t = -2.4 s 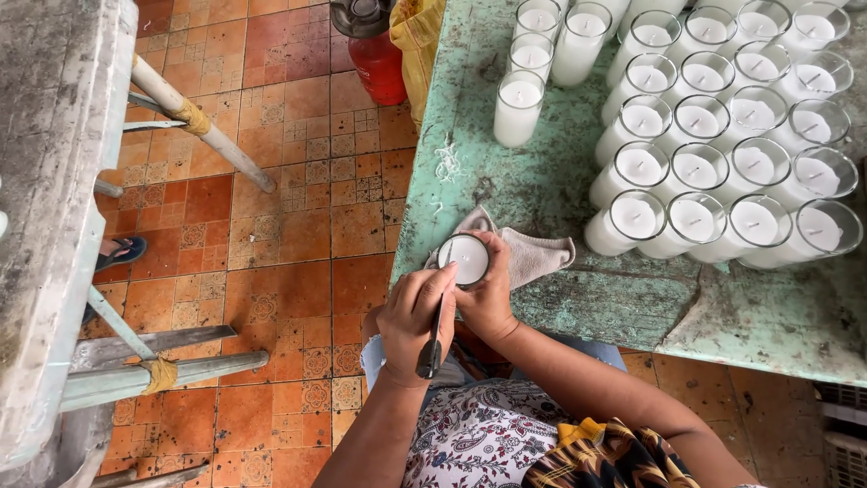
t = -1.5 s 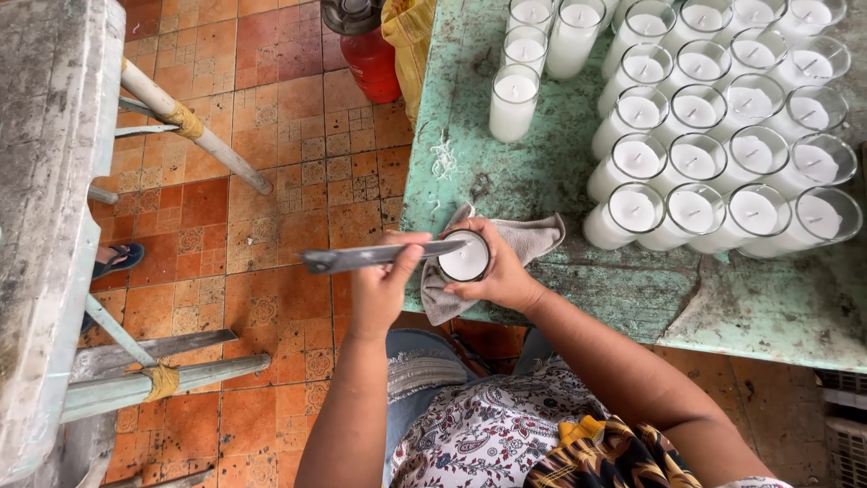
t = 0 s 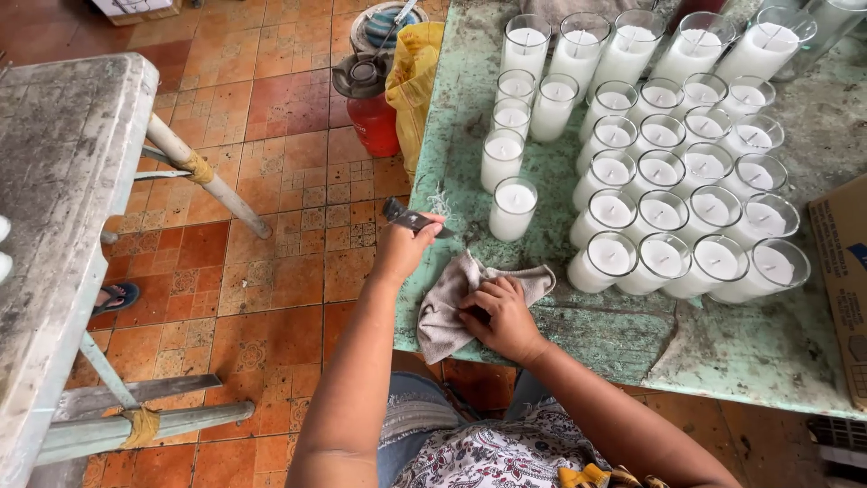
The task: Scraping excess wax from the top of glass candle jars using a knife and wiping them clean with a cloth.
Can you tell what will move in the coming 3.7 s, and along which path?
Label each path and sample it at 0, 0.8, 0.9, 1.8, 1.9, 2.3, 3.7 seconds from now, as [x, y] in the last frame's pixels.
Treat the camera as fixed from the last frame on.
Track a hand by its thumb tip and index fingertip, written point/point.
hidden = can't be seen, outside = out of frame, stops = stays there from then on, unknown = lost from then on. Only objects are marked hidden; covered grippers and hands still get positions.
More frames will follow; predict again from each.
black-handled knife: [415, 221] [407, 206] [414, 214] [374, 204] [378, 214] [382, 242] [414, 248]
left hand: [437, 224]/[442, 217] [431, 198]/[432, 189] [437, 212]/[438, 203] [398, 197]/[396, 185] [407, 211]/[407, 198] [409, 223]/[415, 220] [413, 264]/[405, 265]
right hand: [461, 316]/[462, 306] [464, 313]/[467, 307] [464, 314]/[468, 307] [430, 248]/[442, 194] [435, 243]/[450, 188] [444, 239]/[450, 197] [481, 281]/[494, 283]

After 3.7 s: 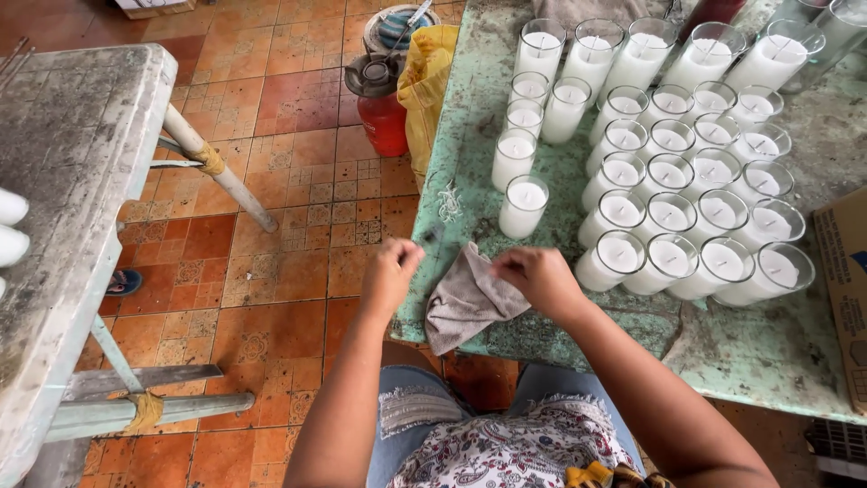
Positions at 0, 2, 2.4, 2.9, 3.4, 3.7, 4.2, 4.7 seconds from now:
black-handled knife: [425, 239] [408, 271] [403, 272] [355, 275] [403, 311] [432, 325] [437, 330] [417, 304]
white candle in glass jar: [522, 207] [522, 207] [522, 207] [498, 262] [469, 285] [469, 289] stops
gray wiping cloth: [471, 298] [519, 275] stops
left hand: [424, 254]/[416, 255] [421, 254]/[428, 248] [397, 255]/[415, 242] [365, 260]/[370, 242] [441, 283]/[441, 273] [456, 284]/[459, 277] [457, 290]/[464, 280] [462, 282]/[467, 274]
right hand: [491, 271]/[503, 274] [751, 475]/[670, 431] [514, 251]/[568, 192] [468, 285]/[498, 230] [450, 314]/[458, 257] [451, 313]/[464, 261] [452, 317]/[469, 266] [462, 324]/[462, 254]

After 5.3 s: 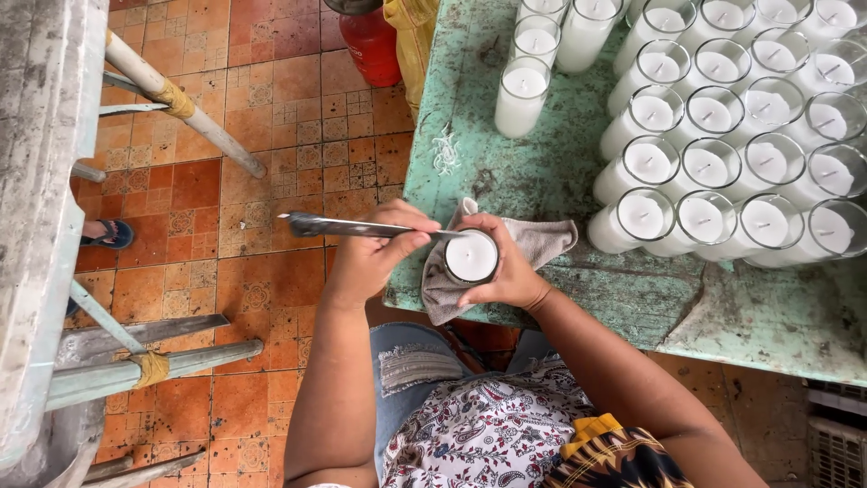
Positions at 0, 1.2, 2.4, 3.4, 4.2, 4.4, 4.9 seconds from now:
black-handled knife: [373, 229] [333, 181] [414, 280] [338, 234] [357, 294] [372, 307] [377, 286]
white candle in glass jar: [470, 258] [475, 252] [480, 259] [480, 249] [456, 263] [461, 251] [460, 243]
left hand: [429, 234]/[435, 226] [365, 164]/[367, 155] [450, 266]/[452, 267] [369, 221]/[377, 223] [392, 279]/[402, 272] [404, 282]/[411, 273] [414, 261]/[418, 256]
right hand: [462, 300]/[467, 215] [456, 289]/[463, 223] [500, 289]/[458, 239] [484, 292]/[458, 224] [477, 300]/[437, 244] [479, 282]/[447, 237] [470, 276]/[443, 231]

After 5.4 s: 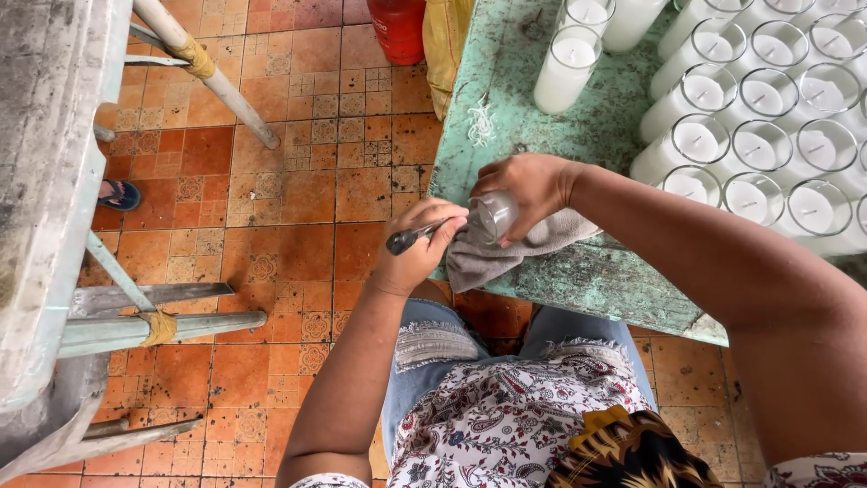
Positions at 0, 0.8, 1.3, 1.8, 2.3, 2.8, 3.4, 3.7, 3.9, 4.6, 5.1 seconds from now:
black-handled knife: [425, 230] [341, 214] [410, 223] [337, 213] [396, 226] [412, 213] [417, 209] [412, 207] [384, 245] [458, 266] [468, 258]
white candle in glass jar: [494, 214] [501, 214] [495, 219] [502, 212] [506, 218] [506, 221] [501, 222] [506, 218] [532, 194] [520, 222] [521, 225]
left hand: [462, 216]/[465, 214] [358, 198]/[368, 195] [443, 213]/[448, 211] [360, 197]/[366, 192] [432, 221]/[438, 213] [432, 206]/[440, 213] [449, 209]/[453, 215] [431, 199]/[438, 206] [428, 231]/[435, 229] [503, 233]/[508, 222] [510, 226]/[513, 215]
right hand: [503, 248]/[477, 205] [503, 250]/[478, 201] [505, 253]/[479, 206] [504, 250]/[478, 198] [508, 252]/[487, 201] [510, 253]/[485, 204] [506, 260]/[484, 209] [506, 251]/[488, 201] [516, 232]/[511, 164] [503, 263]/[525, 193] [509, 268]/[520, 192]

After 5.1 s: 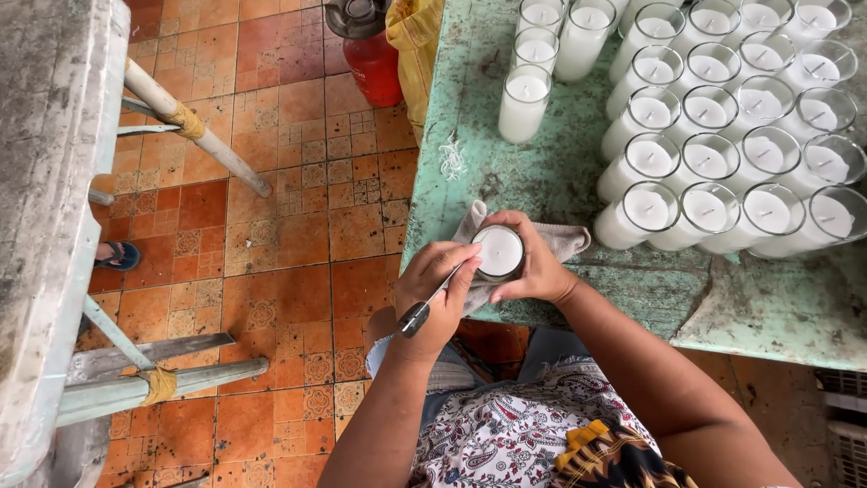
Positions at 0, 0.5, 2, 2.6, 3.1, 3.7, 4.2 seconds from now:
black-handled knife: [436, 294] [422, 266] [488, 219] [483, 176] [507, 185] [513, 190] [513, 190]
white candle in glass jar: [496, 253] [501, 247] [482, 247] [479, 247] [488, 261] [532, 224] [520, 231]
gray wiping cloth: [549, 243] [549, 243] [549, 243] [549, 243] [549, 243] [475, 270] [335, 290]
left hand: [476, 259]/[477, 248] [460, 250]/[466, 237] [489, 225]/[478, 219] [485, 207]/[465, 218] [482, 208]/[492, 182] [454, 221]/[463, 209] [309, 188]/[327, 193]
right hand: [489, 296]/[492, 222] [491, 280]/[494, 222] [482, 280]/[476, 237] [477, 283]/[470, 231] [485, 301]/[478, 241] [530, 223]/[540, 197] [495, 259]/[513, 202]

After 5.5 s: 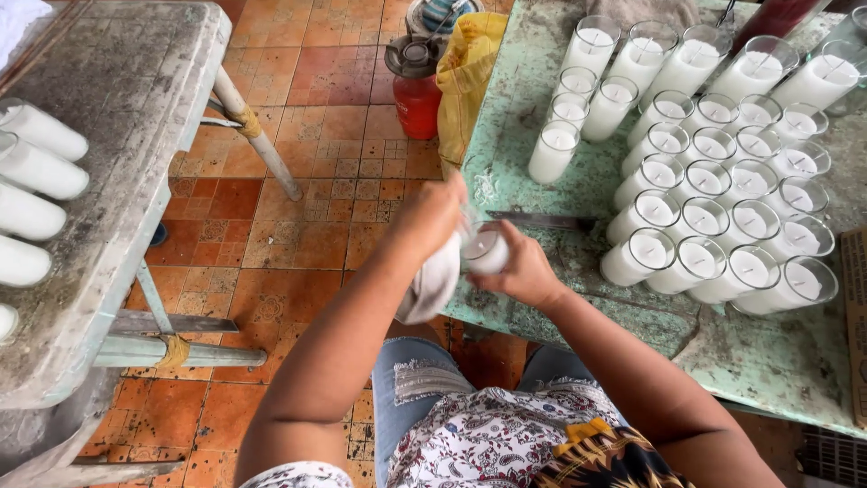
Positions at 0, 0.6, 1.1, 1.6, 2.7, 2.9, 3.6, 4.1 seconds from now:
white candle in glass jar: [485, 252] [505, 262] [499, 266] [499, 267] [510, 273] [509, 274] [510, 270] [510, 278]
gray wiping cloth: [433, 278] [458, 257] [462, 259] [464, 273] [474, 278] [471, 284] [471, 269] [458, 244]
left hand: [454, 208]/[452, 195] [463, 211]/[455, 217] [508, 251]/[510, 245] [511, 247]/[500, 237] [530, 248]/[517, 235] [521, 243]/[507, 234] [476, 225]/[498, 216] [521, 267]/[517, 260]
right hand: [474, 289]/[481, 234] [498, 282]/[498, 232] [503, 292]/[489, 255] [500, 295]/[489, 254] [504, 292]/[501, 251] [492, 287]/[503, 242] [499, 300]/[497, 248] [497, 305]/[501, 267]

